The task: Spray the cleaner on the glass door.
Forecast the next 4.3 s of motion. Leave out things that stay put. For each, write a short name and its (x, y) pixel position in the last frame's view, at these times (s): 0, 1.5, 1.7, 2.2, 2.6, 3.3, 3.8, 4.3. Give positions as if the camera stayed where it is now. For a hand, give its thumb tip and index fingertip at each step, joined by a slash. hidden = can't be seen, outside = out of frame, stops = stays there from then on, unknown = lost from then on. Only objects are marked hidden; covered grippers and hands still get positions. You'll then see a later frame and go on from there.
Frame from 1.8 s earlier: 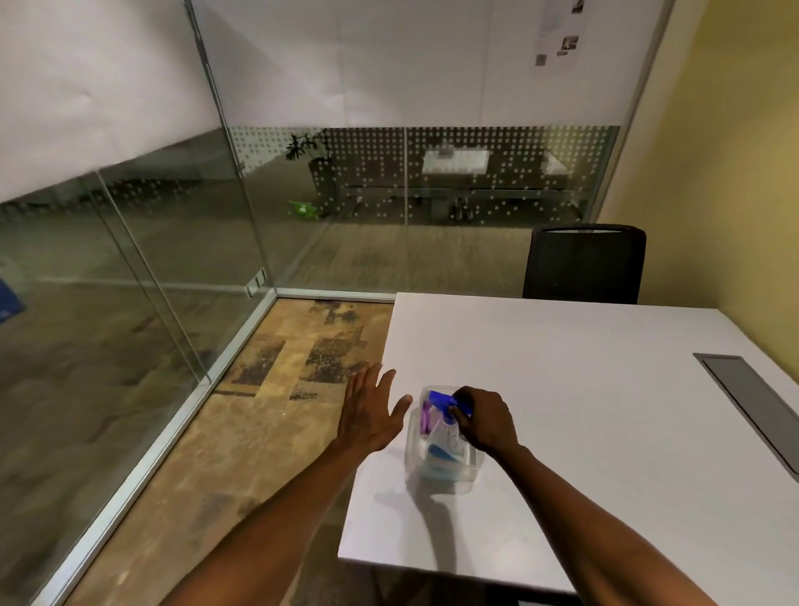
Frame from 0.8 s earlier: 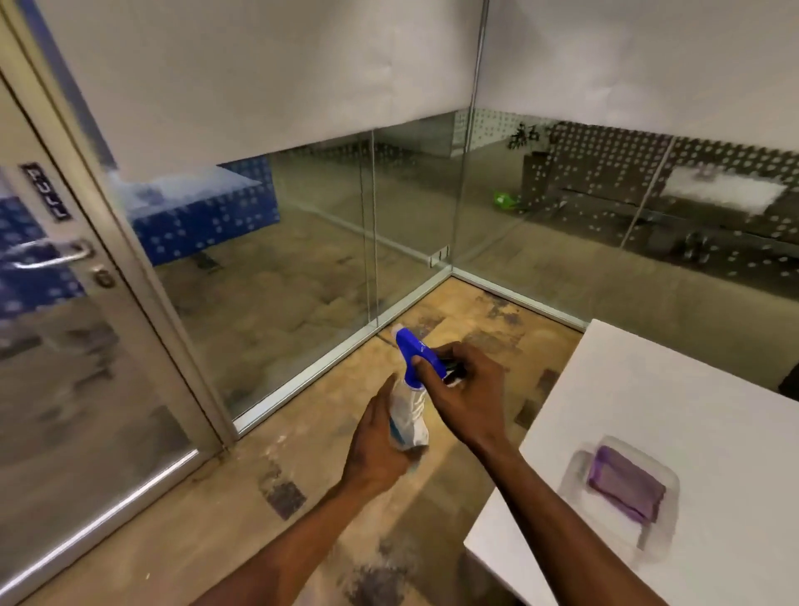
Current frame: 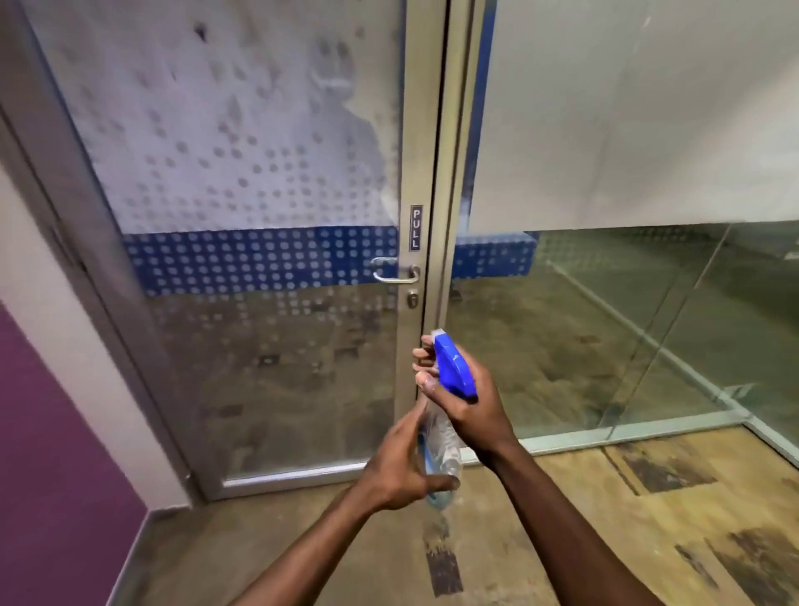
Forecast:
clear spray bottle with blue trigger head: (443, 425) (309, 153) (299, 138) (313, 125) (318, 110) (267, 107) (248, 130) (284, 138)
left hand: (458, 476)/(434, 389) (335, 175)/(300, 121) (325, 160)/(291, 107) (338, 151)/(310, 95) (342, 138)/(314, 79) (298, 130)/(259, 84) (281, 147)/(239, 112) (311, 163)/(280, 112)
right hand: (420, 376)/(423, 343) (278, 88)/(284, 94) (264, 67)/(277, 83) (285, 53)/(300, 68) (293, 36)/(305, 52) (216, 25)/(240, 52) (194, 60)/(216, 76) (255, 58)/(265, 78)

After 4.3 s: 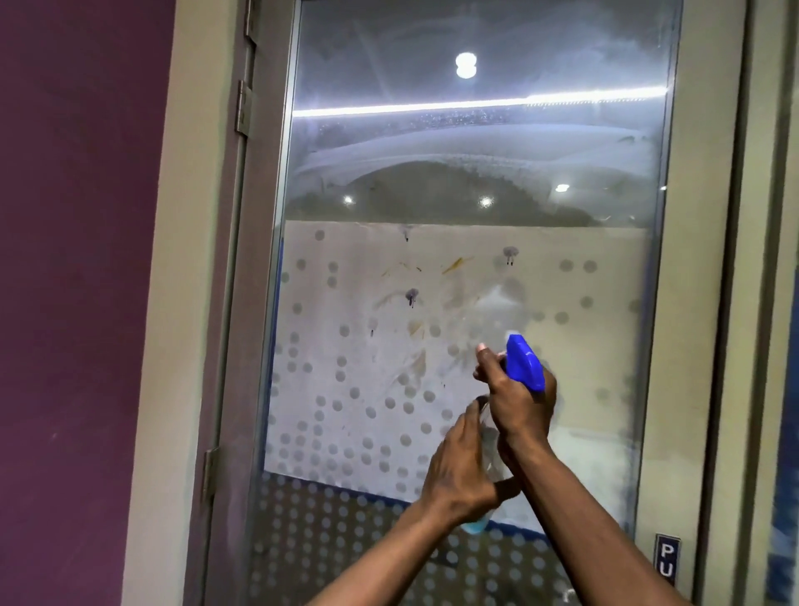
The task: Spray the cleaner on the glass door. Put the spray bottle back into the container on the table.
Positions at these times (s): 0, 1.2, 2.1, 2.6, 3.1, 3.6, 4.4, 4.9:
clear spray bottle with blue trigger head: (493, 434) (488, 383) (444, 446) (510, 543) outside hidden hidden hidden
left hand: (527, 477)/(490, 395) (524, 421)/(490, 356) (476, 481)/(438, 410) (538, 604)/(503, 501) outside unknown
right hand: (482, 345)/(488, 366) (461, 301)/(480, 323) (426, 372)/(439, 369) (510, 470)/(499, 463) outside unknown

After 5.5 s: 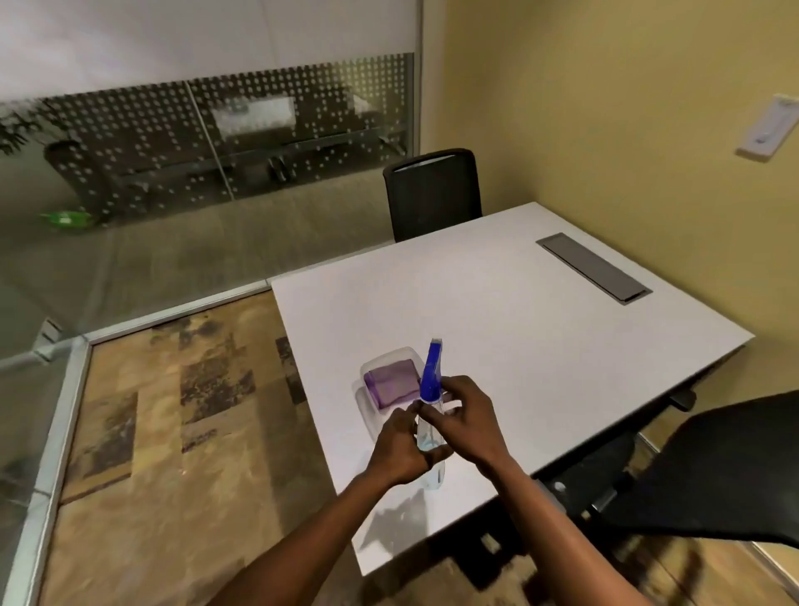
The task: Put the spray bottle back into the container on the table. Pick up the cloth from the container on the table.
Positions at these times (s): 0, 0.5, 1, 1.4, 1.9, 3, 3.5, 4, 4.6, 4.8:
clear spray bottle with blue trigger head: (431, 416) (461, 390) (480, 376) (486, 370) stops
left hand: (454, 448)/(430, 406) (458, 414)/(449, 377) (471, 398)/(463, 356) (480, 396)/(469, 358) (486, 398)/(473, 367) (429, 392)/(410, 377) (391, 404)/(373, 392) (382, 414)/(362, 401) (386, 371)/(377, 352) (385, 365)/(374, 348)
right hand: (420, 405)/(428, 384) (455, 374)/(462, 355) (482, 365)/(473, 345) (492, 360)/(475, 337) (487, 368)/(485, 349) (456, 402)/(458, 401) (402, 390)/(396, 387) (388, 383)/(388, 387) (392, 340)/(391, 347) (389, 346)/(383, 352)

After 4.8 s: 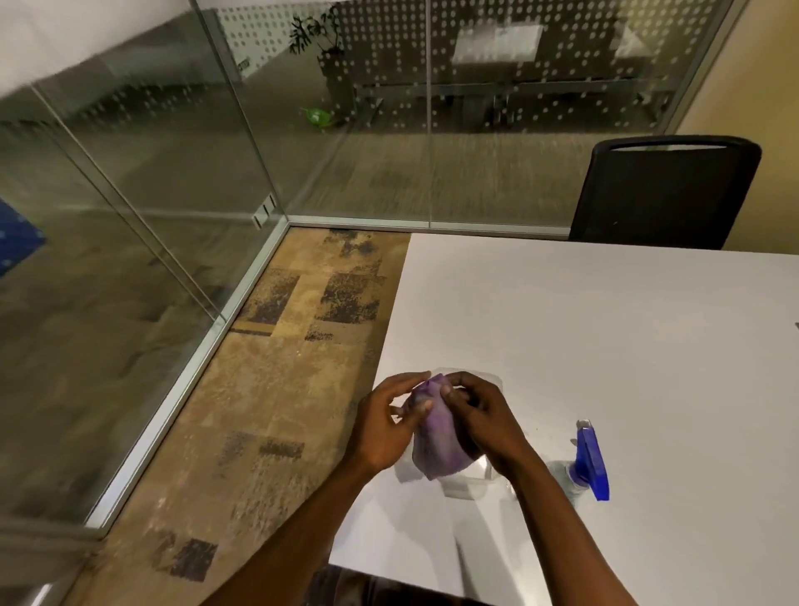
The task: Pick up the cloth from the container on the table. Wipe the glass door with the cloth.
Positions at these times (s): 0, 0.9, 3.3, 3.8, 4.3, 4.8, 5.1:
purple cloth: (439, 429) (225, 517) hidden hidden hidden outside hidden
left hand: (426, 402)/(426, 374) (168, 497)/(153, 496) unknown
right hand: (443, 383)/(432, 385) (150, 489)/(136, 486) unknown

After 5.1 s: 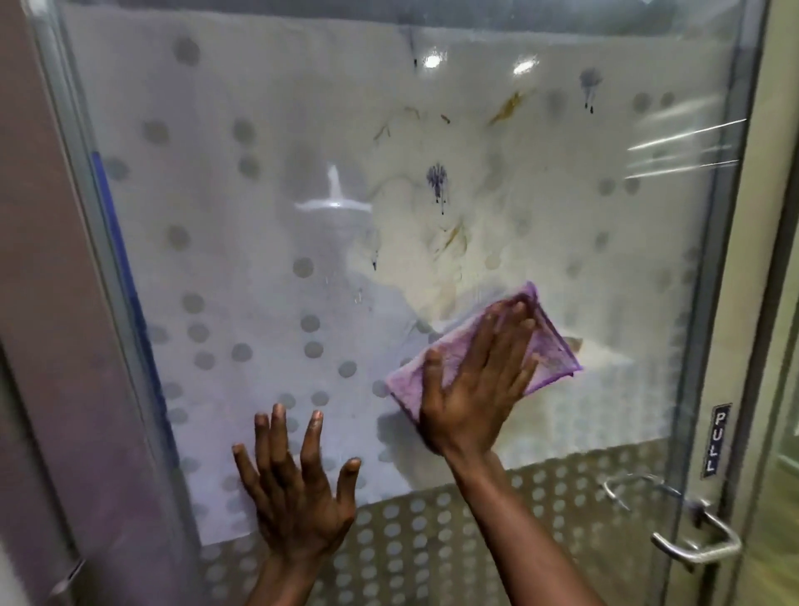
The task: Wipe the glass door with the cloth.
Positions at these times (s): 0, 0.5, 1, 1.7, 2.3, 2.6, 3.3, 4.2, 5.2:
purple cloth: (482, 356) (502, 236) (378, 270) (294, 168) (195, 117) (358, 72) (549, 362) (491, 91) (475, 309)
left hand: (349, 448)/(310, 408) (283, 352)/(238, 308) (273, 257)/(225, 202) (277, 234)/(218, 175) (241, 218)/(152, 141) (292, 199)/(225, 118) (321, 220)/(262, 152) (340, 239)/(283, 148) (336, 309)/(295, 243)
right hand: (436, 346)/(498, 310) (447, 231)/(504, 174) (349, 297)/(330, 222) (276, 211)/(228, 118) (160, 165)/(102, 57) (299, 83)/outside (507, 353)/(556, 311) (428, 88)/outside (424, 325)/(465, 256)

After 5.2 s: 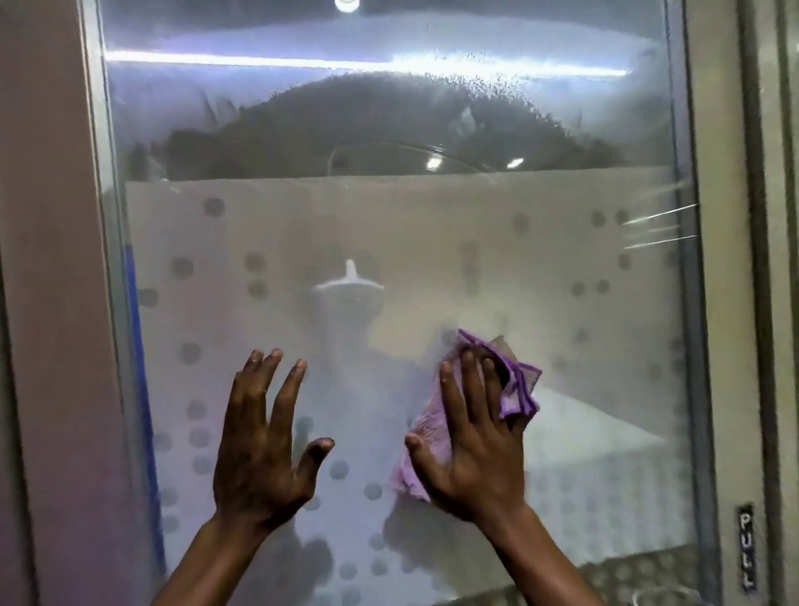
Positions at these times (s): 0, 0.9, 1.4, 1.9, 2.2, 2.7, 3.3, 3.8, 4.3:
purple cloth: (464, 412) (593, 373) (408, 542) (270, 548) outside (628, 548) (641, 502) (623, 261) (495, 231)
left hand: (329, 421)/(296, 357) (311, 451)/(274, 392) (303, 506)/(255, 427) (259, 513)/(218, 445) (309, 563)/(274, 492) (332, 563)/(292, 498) (374, 515)/(331, 449) (382, 507)/(343, 439) (353, 462)/(309, 395)
right hand: (417, 429)/(452, 361) (551, 358)/(609, 326) (354, 543)/(417, 492) outside/(208, 598) outside (599, 519)/(648, 502) (600, 490)/(638, 445) (585, 234)/(650, 206) (451, 249)/(467, 170)

